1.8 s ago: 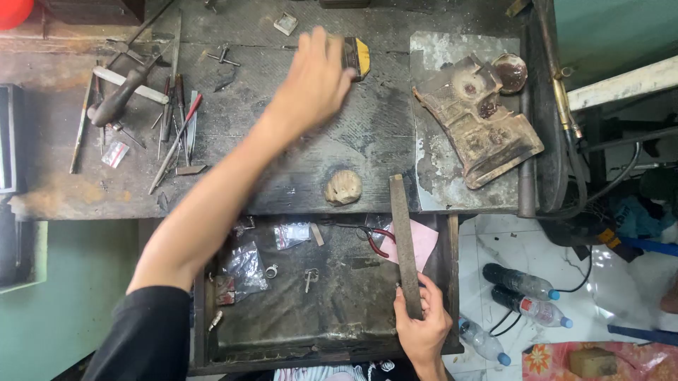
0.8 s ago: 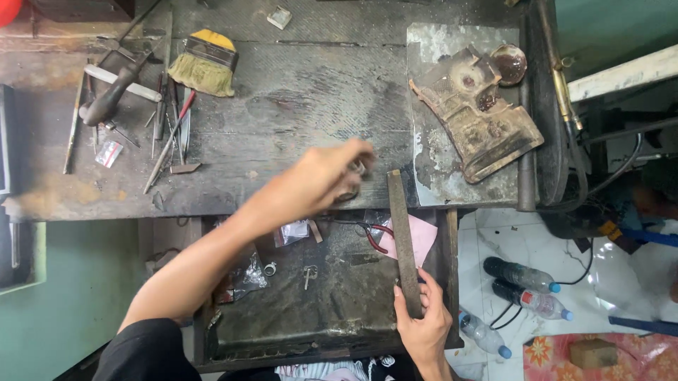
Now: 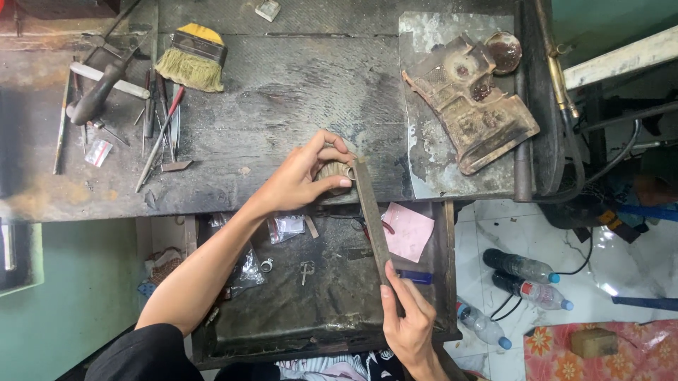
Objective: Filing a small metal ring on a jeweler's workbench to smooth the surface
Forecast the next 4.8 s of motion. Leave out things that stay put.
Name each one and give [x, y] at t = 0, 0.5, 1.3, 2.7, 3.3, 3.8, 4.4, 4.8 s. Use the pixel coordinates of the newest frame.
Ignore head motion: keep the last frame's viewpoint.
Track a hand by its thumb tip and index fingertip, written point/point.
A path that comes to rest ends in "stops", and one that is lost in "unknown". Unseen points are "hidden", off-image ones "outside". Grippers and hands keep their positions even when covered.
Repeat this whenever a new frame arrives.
long flat metal file: [377, 237] [372, 224] [336, 111] [356, 169] [369, 136] [392, 216] [377, 245] [366, 201]
left hand: [351, 181]/[342, 154] [350, 178]/[341, 151] [346, 178]/[332, 137] [347, 174]/[323, 151] [346, 177]/[334, 151] [349, 175]/[346, 162] [346, 171]/[337, 169] [346, 171]/[334, 171]
right hand: [386, 288]/[388, 266] [380, 273]/[382, 252] [353, 178]/[349, 158] [370, 226]/[368, 204] [374, 201]/[377, 180] [387, 263]/[399, 239] [387, 300]/[388, 276] [376, 258]/[377, 236]

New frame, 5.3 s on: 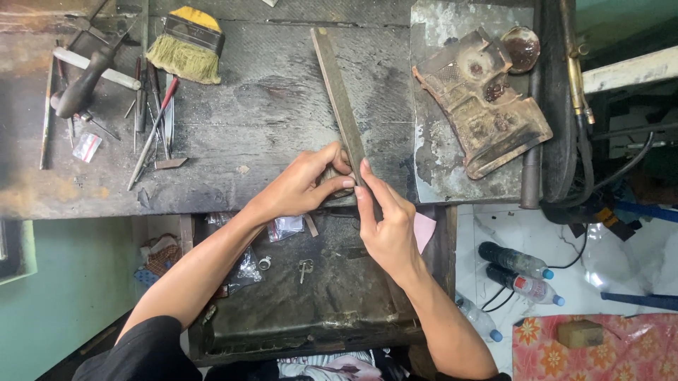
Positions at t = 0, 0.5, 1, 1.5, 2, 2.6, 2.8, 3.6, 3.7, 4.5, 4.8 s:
long flat metal file: [343, 112] [384, 233] [363, 172] [346, 114] [382, 252] [349, 129] [346, 116] [376, 231] [370, 207] [380, 210] [380, 234]
right hand: [359, 189]/[358, 166] [391, 294]/[399, 270] [372, 237]/[376, 213] [362, 191]/[360, 166] [391, 309]/[396, 285] [367, 199]/[362, 177] [361, 188]/[360, 165] [384, 288]/[390, 264] [380, 269]/[384, 243] [388, 270]/[388, 249] [388, 290]/[387, 268]

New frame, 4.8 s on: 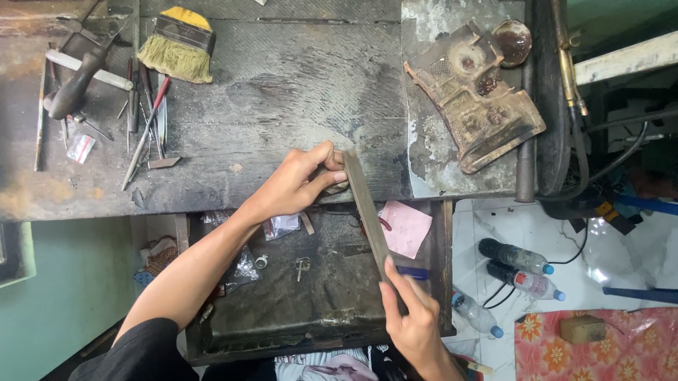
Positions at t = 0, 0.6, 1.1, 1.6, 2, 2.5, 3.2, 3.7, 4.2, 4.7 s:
long flat metal file: [374, 230] [334, 112] [378, 219] [361, 189] [327, 107] [376, 248] [330, 113] [381, 248] [351, 159] [332, 117]
right hand: [383, 285]/[381, 263] [350, 183]/[349, 165] [389, 280]/[393, 257] [373, 251]/[376, 226] [346, 176]/[343, 156] [389, 305]/[388, 284] [349, 179]/[346, 160] [393, 305]/[401, 280] [366, 218]/[363, 200] [354, 185]/[351, 162]

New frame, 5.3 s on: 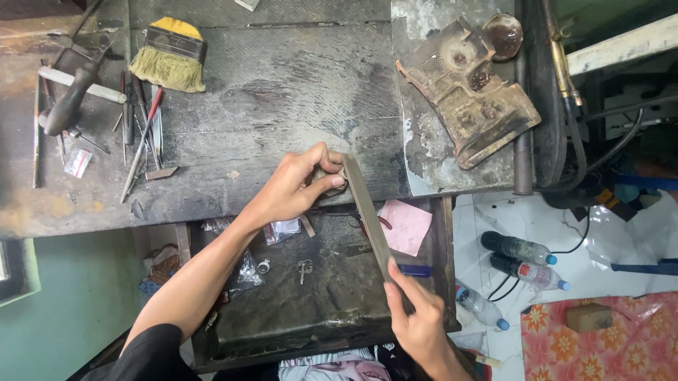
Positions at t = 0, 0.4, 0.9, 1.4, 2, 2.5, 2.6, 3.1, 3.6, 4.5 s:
long flat metal file: [375, 233] [327, 125] [382, 203] [356, 186] [366, 163] [363, 207] [352, 178] [330, 118] [372, 242] [376, 198]
right hand: [389, 287]/[392, 265] [351, 193]/[352, 166] [394, 266]/[398, 244] [373, 245]/[375, 222] [384, 228]/[381, 209] [379, 266]/[382, 240] [370, 239]/[372, 215] [352, 189]/[352, 162] [385, 298]/[389, 275] [386, 261]/[385, 243]

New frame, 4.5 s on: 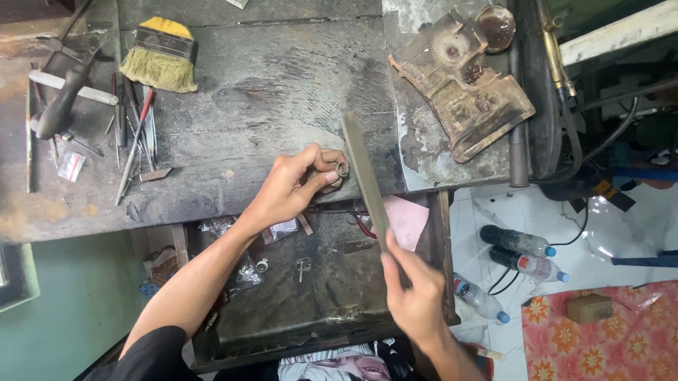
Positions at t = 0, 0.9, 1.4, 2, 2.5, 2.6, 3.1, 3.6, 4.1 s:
long flat metal file: [371, 194] [344, 127] [361, 215] [352, 130] [357, 200] [343, 162] [353, 154] [351, 183] [355, 148]
right hand: [383, 257]/[382, 238] [362, 203]/[365, 178] [374, 273]/[378, 251] [368, 203]/[367, 182] [372, 256]/[368, 237] [361, 223]/[357, 204] [371, 224]/[369, 205] [365, 244]/[369, 220] [369, 220]/[376, 196]

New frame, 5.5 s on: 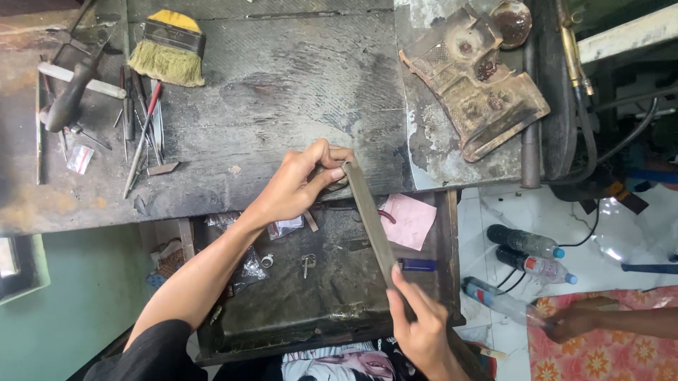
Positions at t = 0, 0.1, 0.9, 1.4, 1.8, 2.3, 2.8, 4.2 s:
long flat metal file: [377, 239] [370, 214] [383, 235] [336, 118] [380, 181] [385, 221] [381, 234] [377, 244]
left hand: [342, 172]/[334, 172] [339, 173]/[333, 172] [341, 170]/[324, 171] [342, 171]/[327, 170] [343, 175]/[330, 163] [352, 179]/[358, 176] [345, 174]/[336, 163] [340, 171]/[332, 173]
right hand: [390, 293]/[389, 272] [384, 268]/[382, 247] [395, 293]/[402, 269] [361, 188]/[362, 161] [389, 240]/[397, 218] [386, 267]/[399, 246] [396, 292]/[398, 267] [392, 297]/[389, 278]

